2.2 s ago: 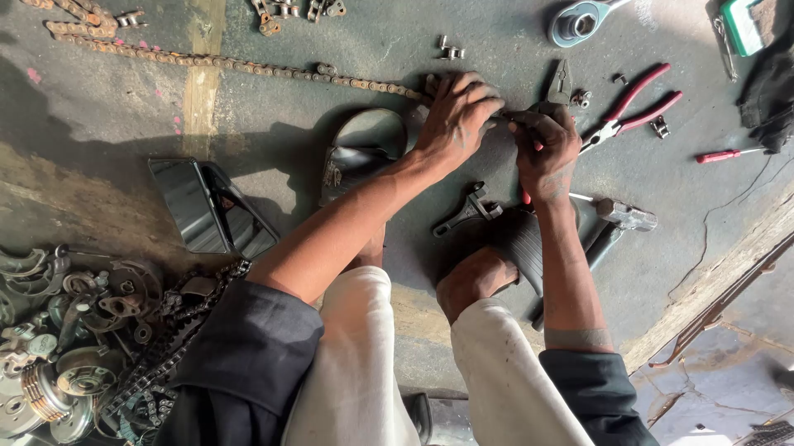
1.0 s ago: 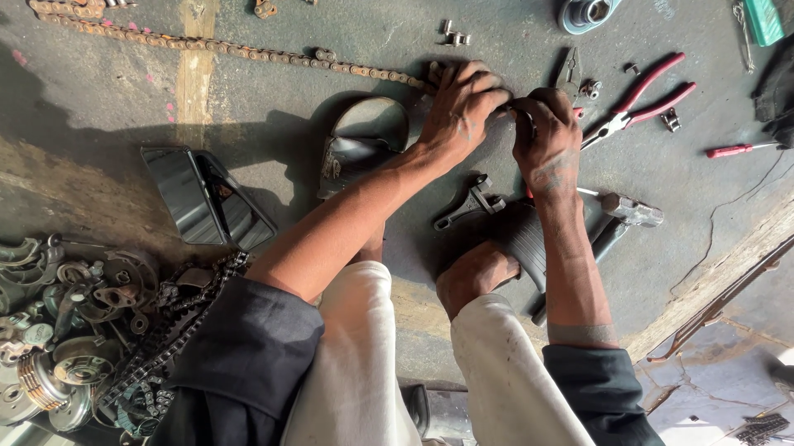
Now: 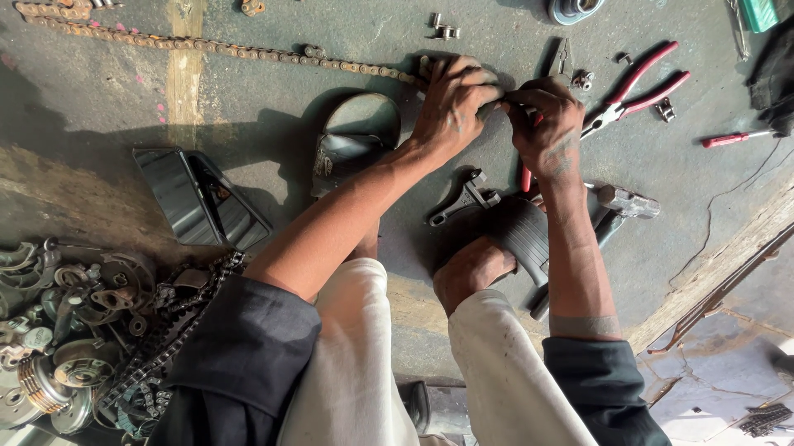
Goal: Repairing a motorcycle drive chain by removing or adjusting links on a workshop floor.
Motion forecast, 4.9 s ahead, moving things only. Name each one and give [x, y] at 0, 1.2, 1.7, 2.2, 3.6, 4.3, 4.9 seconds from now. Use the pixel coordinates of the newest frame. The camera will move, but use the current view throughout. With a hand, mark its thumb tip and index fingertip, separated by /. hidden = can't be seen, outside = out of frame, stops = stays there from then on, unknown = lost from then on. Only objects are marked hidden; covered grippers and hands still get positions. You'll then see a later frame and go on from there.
metal hammer: [613, 221] [613, 221] [606, 232] [529, 172] [506, 148] [509, 145] [513, 146]
long rusty drive chain: [261, 53] [263, 55] [269, 54] [285, 52] [290, 58] stops
left hand: [476, 104]/[497, 93] [498, 104]/[498, 92] [490, 109]/[495, 96] [485, 113]/[496, 99] [492, 106]/[493, 97] [496, 103]/[495, 94] [484, 98]/[494, 93]
right hand: [507, 104]/[510, 94] [581, 145]/[596, 123] [599, 221]/[610, 227] [527, 165]/[549, 137] [503, 142]/[542, 116] [504, 140]/[540, 115] [508, 141]/[549, 116]

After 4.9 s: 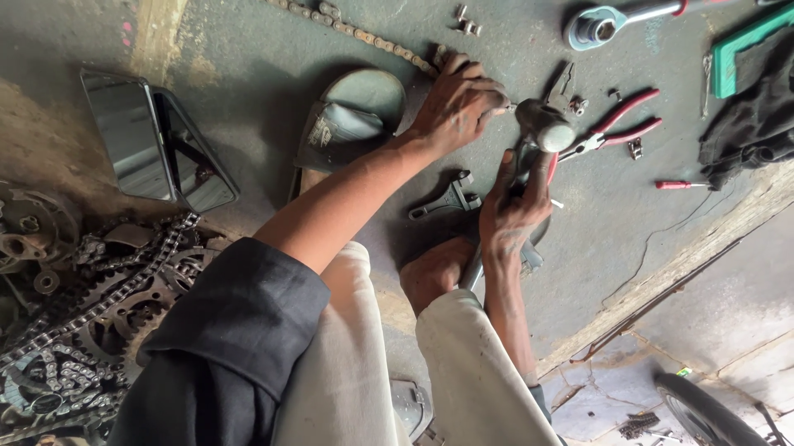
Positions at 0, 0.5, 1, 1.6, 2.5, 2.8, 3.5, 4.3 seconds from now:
metal hammer: [528, 161] [520, 158] [540, 161] [524, 150] [532, 170] [524, 179] [507, 187] [471, 194]
left hand: [490, 107]/[501, 105] [491, 109]/[496, 107] [498, 110]/[503, 104] [500, 108]/[499, 98] [490, 105]/[498, 81] [493, 129]/[500, 128] [480, 134]/[490, 123] [500, 148]/[500, 135]
right hand: [512, 155]/[551, 139] [506, 151]/[533, 137] [521, 155]/[549, 138] [514, 145]/[541, 128] [520, 161]/[546, 145] [514, 172]/[536, 155] [493, 184]/[523, 171] [510, 150]/[517, 132]

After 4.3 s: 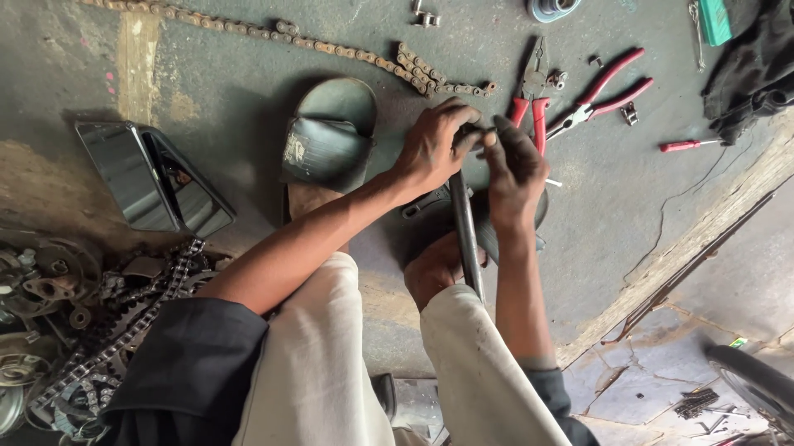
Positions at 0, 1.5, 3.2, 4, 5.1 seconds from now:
long rusty drive chain: [251, 30] [249, 23] [234, 20] [244, 27] [248, 30]
left hand: [479, 136]/[477, 123] [453, 94]/[474, 80] [467, 106]/[473, 70] [468, 92]/[471, 86] [463, 95]/[478, 86]
right hand: [487, 137]/[493, 117] [493, 103]/[486, 84] [606, 234]/[631, 227] [498, 94]/[498, 86] [487, 101]/[485, 93]

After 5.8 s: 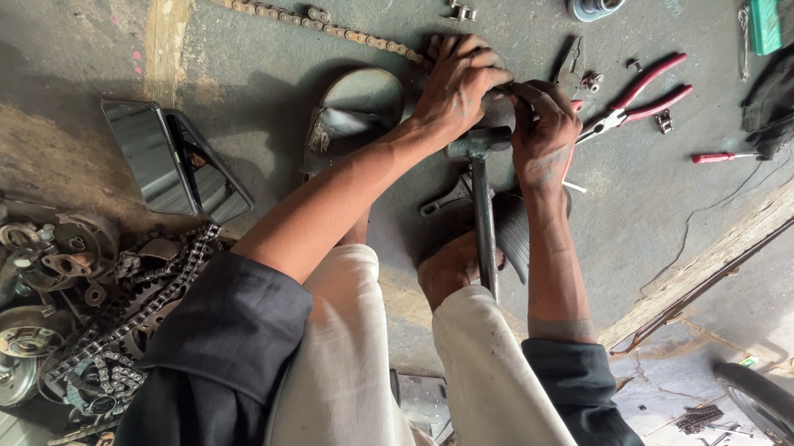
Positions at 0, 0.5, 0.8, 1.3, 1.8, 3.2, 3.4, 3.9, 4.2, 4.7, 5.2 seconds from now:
metal hammer: [480, 186] [480, 186] [480, 186] [480, 186] [480, 186] [513, 186] [537, 171] [535, 144] [537, 147] [532, 142] [538, 135]
left hand: [484, 83]/[506, 78] [501, 89]/[506, 77] [503, 91]/[506, 78] stops
right hand: [516, 95]/[513, 85] [518, 97]/[512, 88] [515, 94]/[513, 88] [515, 94]/[513, 84] [509, 94]/[517, 87] [496, 177]/[517, 157] [517, 159]/[542, 137] [522, 127]/[543, 110] [520, 133]/[540, 116] [519, 125]/[540, 118] [526, 123]/[538, 119]

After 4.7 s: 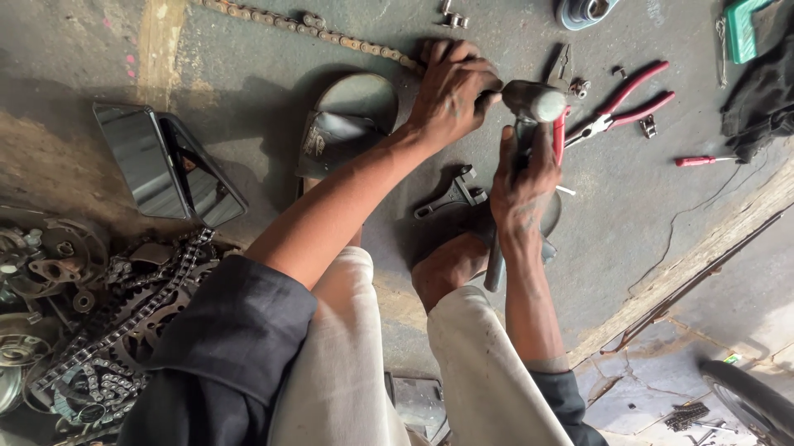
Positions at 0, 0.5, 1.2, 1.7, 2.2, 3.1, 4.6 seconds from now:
metal hammer: [522, 144] [528, 137] [523, 138] [538, 137] [541, 139] [603, 195] [531, 170]
long rusty drive chain: [277, 21] [277, 19] [275, 19] [272, 19] [277, 22] [282, 22] [292, 33]
left hand: [499, 96]/[491, 88] [498, 94]/[494, 88] [500, 96]/[489, 88] [489, 97]/[487, 81] [480, 97]/[484, 78] [523, 147]/[534, 128] [484, 102]/[491, 84]
right hand: [510, 127]/[529, 120] [516, 125]/[528, 121] [512, 123]/[527, 114] [524, 122]/[549, 109] [527, 133]/[556, 103] [595, 182]/[614, 161] [527, 163]/[551, 139]

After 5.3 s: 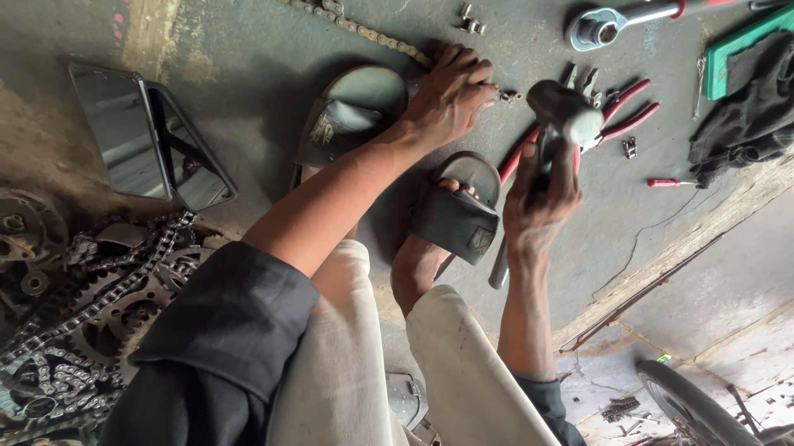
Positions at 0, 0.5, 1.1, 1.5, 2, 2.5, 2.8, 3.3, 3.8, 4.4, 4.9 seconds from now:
metal hammer: [547, 151] [542, 149] [543, 173] [536, 222] [524, 245] [524, 245] [524, 245] [524, 245] [521, 227] [526, 150] [524, 151]
left hand: [482, 102]/[488, 98] [479, 106]/[488, 100] [492, 121]/[496, 92] [488, 104]/[499, 97] [493, 102]/[506, 87] [487, 91]/[500, 91] [482, 98]/[498, 90] [484, 101]/[493, 97] [496, 100]/[492, 98] [488, 104]/[491, 99] [486, 106]/[491, 95]
right hand: [526, 148]/[540, 132] [529, 139]/[544, 118] [528, 168]/[563, 148] [529, 213]/[557, 207] [516, 113]/[526, 85] [507, 112]/[506, 95] [512, 110]/[510, 93] [515, 111]/[518, 91] [503, 230]/[523, 228] [523, 152]/[558, 126] [525, 154]/[555, 126]

